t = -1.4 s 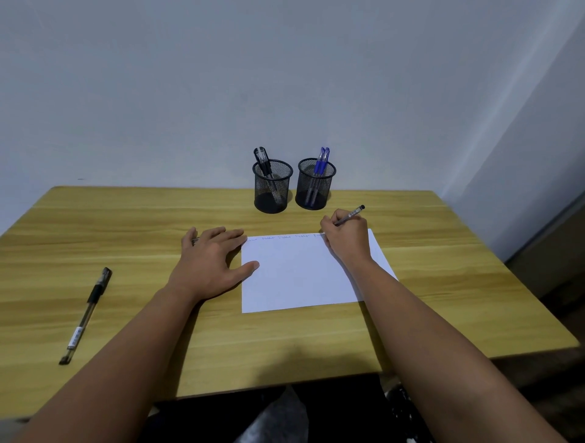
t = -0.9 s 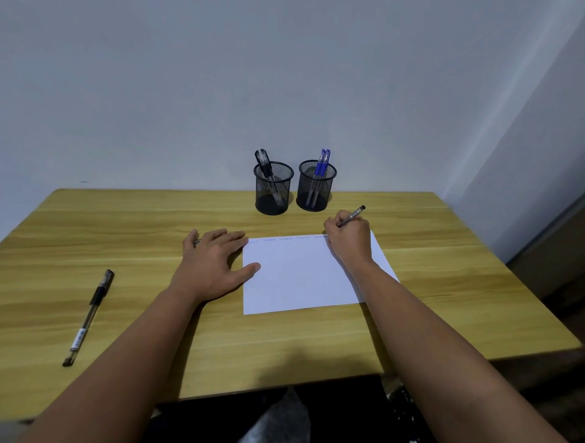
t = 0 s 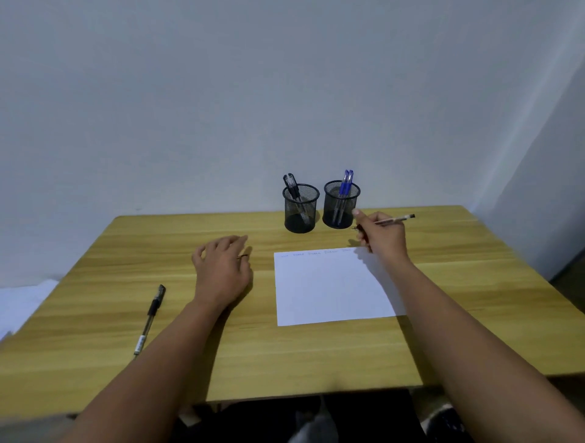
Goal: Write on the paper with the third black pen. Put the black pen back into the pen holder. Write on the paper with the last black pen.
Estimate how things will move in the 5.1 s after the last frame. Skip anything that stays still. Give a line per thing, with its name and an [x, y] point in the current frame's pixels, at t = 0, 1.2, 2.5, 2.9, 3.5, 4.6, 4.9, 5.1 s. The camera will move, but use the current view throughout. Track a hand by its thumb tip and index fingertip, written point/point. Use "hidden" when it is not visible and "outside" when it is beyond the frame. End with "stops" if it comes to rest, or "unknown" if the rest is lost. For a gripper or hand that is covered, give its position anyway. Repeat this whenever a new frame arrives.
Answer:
black pen: [388, 222] [317, 226] [318, 161] [297, 172] hidden [296, 196] stops
black pen: [149, 322] [149, 322] [149, 322] [149, 322] hidden [185, 304] [232, 244] [284, 217]
left hand: [244, 258]/[245, 239] [267, 235]/[271, 234] [306, 210]/[280, 191] [311, 212]/[290, 195] [246, 210]/[231, 195] [169, 287]/[174, 285] [204, 248]/[208, 249] [259, 233]/[260, 239]
right hand: [358, 211]/[361, 227] [308, 227]/[310, 229] [315, 163]/[318, 163] [296, 178]/[299, 178] [281, 192]/[276, 190] [197, 304]/[203, 303] [241, 236]/[242, 241] [284, 206]/[274, 221]

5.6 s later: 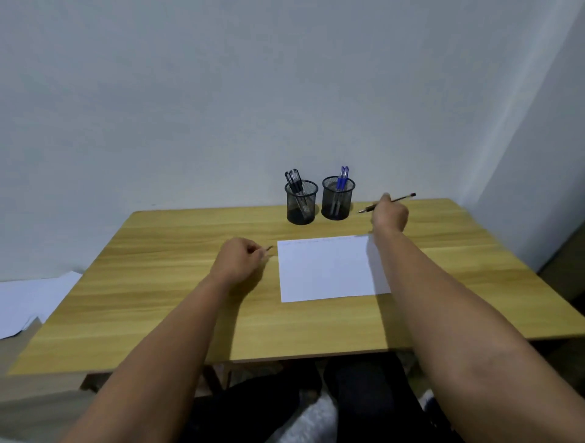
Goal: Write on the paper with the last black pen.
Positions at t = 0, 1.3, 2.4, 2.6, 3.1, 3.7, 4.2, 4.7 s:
black pen: [388, 203] [376, 225] [375, 226] [377, 225] [377, 225] [377, 225] [377, 224] [383, 222]
left hand: [263, 249]/[264, 258] [288, 264]/[283, 243] stops
right hand: [383, 197]/[370, 207] [353, 222]/[362, 235] [358, 228]/[365, 241] [359, 228]/[367, 240] [360, 227]/[368, 241] [363, 227]/[367, 240] [366, 229]/[372, 239] [369, 225]/[375, 233]

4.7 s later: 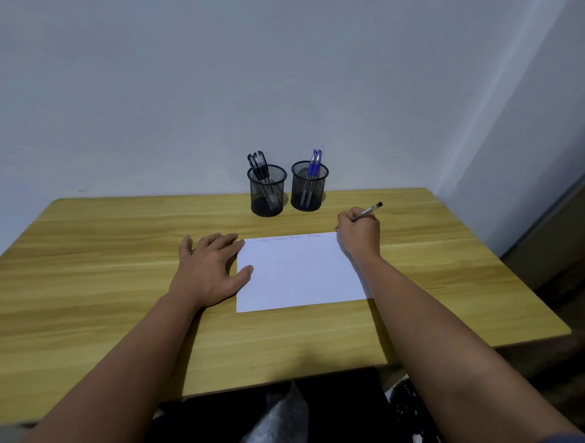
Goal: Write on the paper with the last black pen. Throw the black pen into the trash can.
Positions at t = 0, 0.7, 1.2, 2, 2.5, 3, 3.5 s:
black pen: [360, 216] [283, 227] [268, 230] [276, 249] [425, 240] [582, 407] hidden
left hand: [250, 267]/[243, 241] [192, 257]/[193, 254] [212, 244]/[219, 239] [244, 239]/[246, 241] [370, 256]/[357, 239] [504, 326]/[474, 293] [504, 327]/[470, 287]
right hand: [344, 218]/[350, 228] [276, 227]/[273, 232] [262, 229]/[261, 233] [277, 251]/[276, 254] [425, 246]/[423, 248] [577, 414]/[572, 419] [559, 418]/[558, 422]

